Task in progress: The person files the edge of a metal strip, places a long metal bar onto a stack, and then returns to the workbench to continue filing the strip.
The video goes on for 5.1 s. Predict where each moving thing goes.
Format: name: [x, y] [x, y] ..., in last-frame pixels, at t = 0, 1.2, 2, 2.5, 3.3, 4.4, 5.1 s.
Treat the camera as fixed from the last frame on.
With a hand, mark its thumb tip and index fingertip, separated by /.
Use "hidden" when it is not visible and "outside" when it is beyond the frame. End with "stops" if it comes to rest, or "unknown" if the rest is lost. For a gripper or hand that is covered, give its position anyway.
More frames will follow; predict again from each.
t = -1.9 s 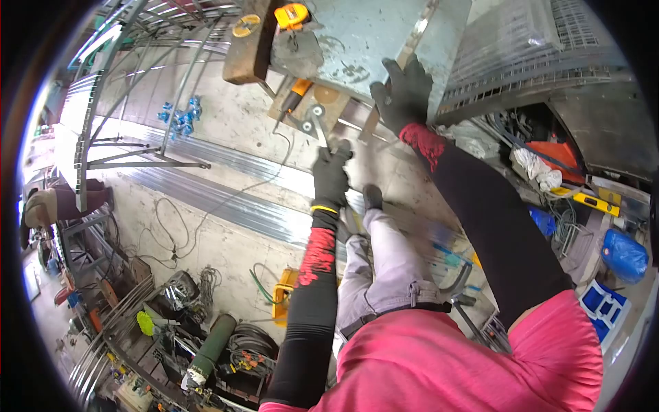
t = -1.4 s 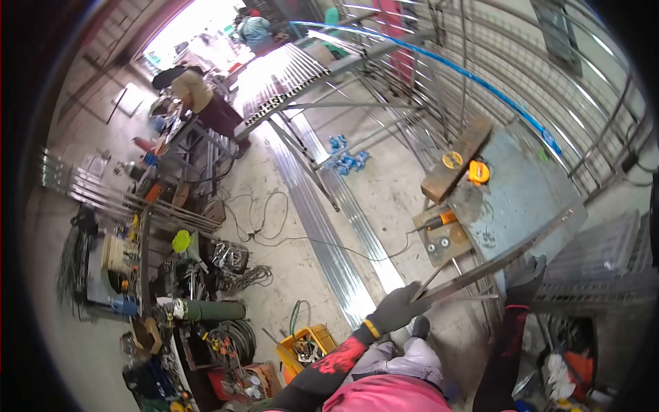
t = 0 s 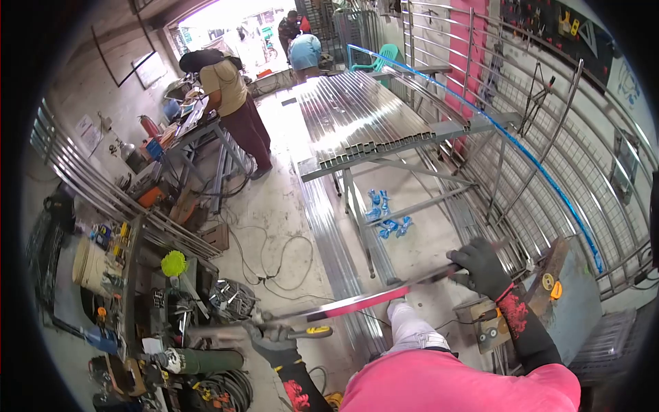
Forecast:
hand file with yellow-black handle: [288, 335] [298, 318] hidden hidden hidden [365, 312] [399, 342]
square stainless steel tube: [358, 301] [366, 109] hidden hidden hidden hidden hidden
square stainless steel tube: hidden hidden [435, 94] [432, 95] [445, 91] [562, 380] [574, 337]
left hand: [244, 323]/[256, 321] [271, 302]/[272, 304] [286, 260]/[285, 266] [288, 259]/[289, 263] [286, 294]/[291, 296] [372, 322]/[370, 323] [347, 381]/[345, 377]
right hand: [451, 281]/[453, 255] [368, 118]/[372, 119] [460, 119]/[468, 118] [460, 119]/[464, 120] [470, 142]/[470, 139] outside [554, 382]/[568, 380]

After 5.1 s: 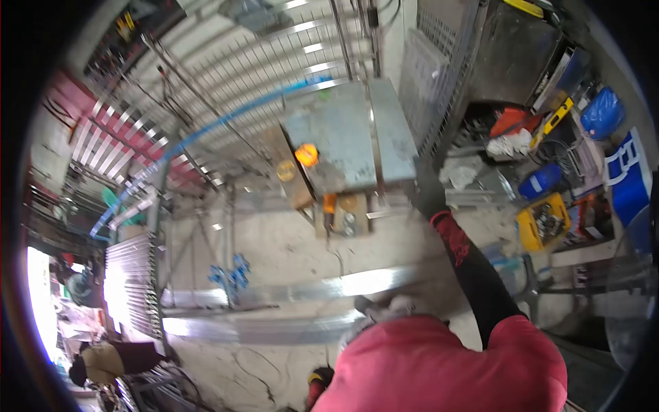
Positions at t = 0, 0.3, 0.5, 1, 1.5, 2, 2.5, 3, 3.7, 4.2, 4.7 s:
hand file with yellow-black handle: [307, 331] [326, 319] [349, 276] [385, 235] [389, 228] [388, 231] [382, 217] [387, 224] [382, 215] [385, 233] [380, 221]
square stainless steel tube: [374, 132] [374, 132] [374, 132] [374, 140] stops
left hand: [339, 379]/[336, 378] [333, 323]/[331, 320] [353, 280]/[348, 276] [389, 238]/[382, 240] [393, 230]/[389, 236] [390, 228]/[385, 232] [385, 218]/[381, 224] [389, 222]/[384, 225] [385, 217]/[379, 219] [388, 231]/[382, 232] [385, 221]/[380, 225]
right hand: [405, 184]/[416, 158] [411, 216]/[412, 200] [390, 181]/[388, 167] [372, 173]/[367, 160] [372, 175]/[368, 164] [372, 172]/[367, 160] stops

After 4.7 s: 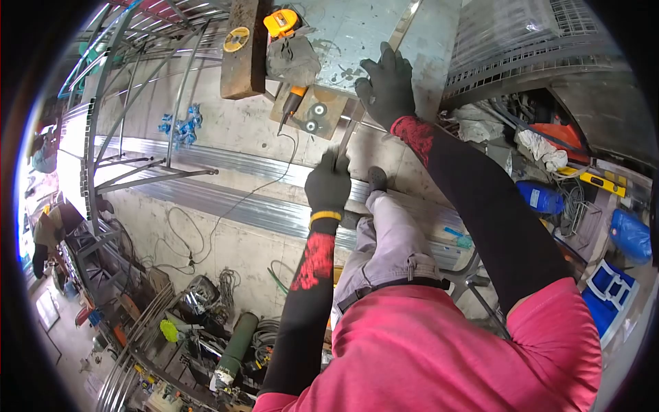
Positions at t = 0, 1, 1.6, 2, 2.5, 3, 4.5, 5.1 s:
hand file with yellow-black handle: [340, 152] [351, 162] [350, 139] [358, 131] [353, 144] [338, 162] [347, 164] [357, 136]
left hand: [345, 158]/[338, 156] [356, 163]/[350, 163] [352, 146]/[345, 145] [361, 140]/[353, 139] [355, 150]/[347, 151] [342, 163]/[337, 161] [352, 167]/[344, 163] [359, 147]/[352, 147]
right hand: [366, 82]/[367, 63] [371, 85]/[376, 69] [369, 85]/[375, 71] [370, 82]/[378, 72] [370, 84]/[376, 67] stops

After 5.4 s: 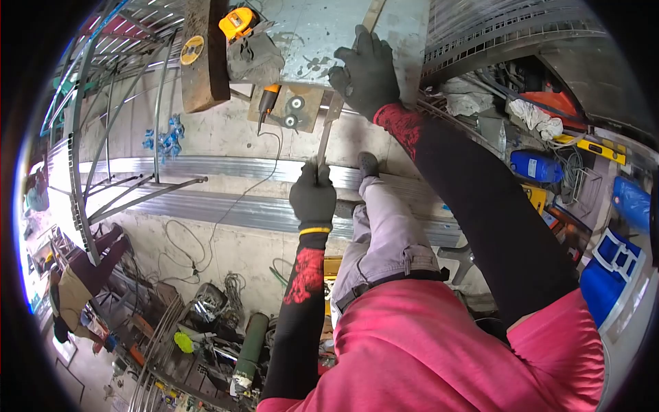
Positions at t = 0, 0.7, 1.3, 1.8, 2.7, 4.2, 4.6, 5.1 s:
hand file with yellow-black handle: [320, 159] [319, 155] [320, 157] [324, 150] [329, 141] [359, 166] [359, 171] [353, 163]
square stainless steel tube: [364, 32] [364, 31] [365, 31] [364, 31] [362, 46] [356, 52] [360, 51] [362, 51]
left hand: [325, 161]/[319, 159] [323, 158]/[317, 157] [326, 161]/[319, 161] [329, 155]/[326, 153] [335, 146]/[325, 146] [369, 180]/[363, 177] [358, 161]/[356, 154] [354, 168]/[355, 164]
right hand: [339, 69]/[342, 51] [339, 70]/[341, 53] [339, 70]/[341, 53] [337, 69]/[341, 52] [349, 71]/[339, 53] [360, 69]/[350, 58] stops

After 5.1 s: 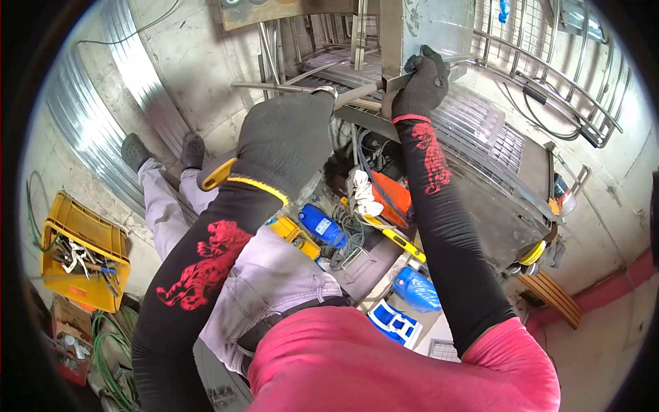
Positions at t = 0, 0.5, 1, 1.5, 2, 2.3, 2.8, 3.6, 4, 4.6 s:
hand file with yellow-black handle: [332, 105] [320, 106] [322, 106] [340, 88] [322, 104] [314, 100] [320, 100] [340, 86] [340, 88] [346, 80]
left hand: [329, 111]/[325, 107] [349, 98]/[349, 91] [347, 101]/[346, 95] [342, 95]/[339, 90] [355, 95]/[357, 87] [347, 103]/[344, 97] [361, 91]/[361, 82] [348, 95]/[339, 91] [338, 99]/[333, 97] [344, 93]/[338, 90]
right hand: [423, 61]/[423, 48] [427, 62]/[424, 49] [426, 62]/[423, 50] [427, 60]/[424, 46] [426, 61]/[422, 50] [427, 63]/[424, 50] [437, 70]/[442, 56] [426, 59]/[426, 51] [427, 58]/[428, 49] [422, 60]/[426, 49]

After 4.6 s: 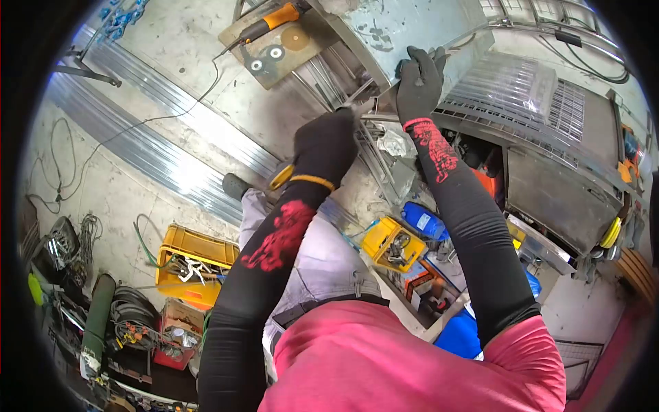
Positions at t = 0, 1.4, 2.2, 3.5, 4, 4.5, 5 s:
hand file with yellow-black handle: [345, 119] [319, 120] [324, 110] [293, 120] [355, 138] [370, 145] [388, 164]
square stainless steel tube: [443, 56] [444, 54] [441, 48] [445, 51] [452, 55] [473, 63] [464, 65]
left hand: [346, 131]/[343, 129] [318, 127]/[313, 128] [327, 116]/[329, 115] [302, 128]/[297, 135] [366, 140]/[369, 161] [381, 150]/[369, 157] [397, 155]/[396, 150]
right hand: [409, 66]/[410, 53] [410, 63]/[413, 50] [409, 64]/[412, 50] [413, 62]/[418, 47] [413, 62]/[423, 45] [429, 80]/[446, 61] [423, 74]/[442, 58]

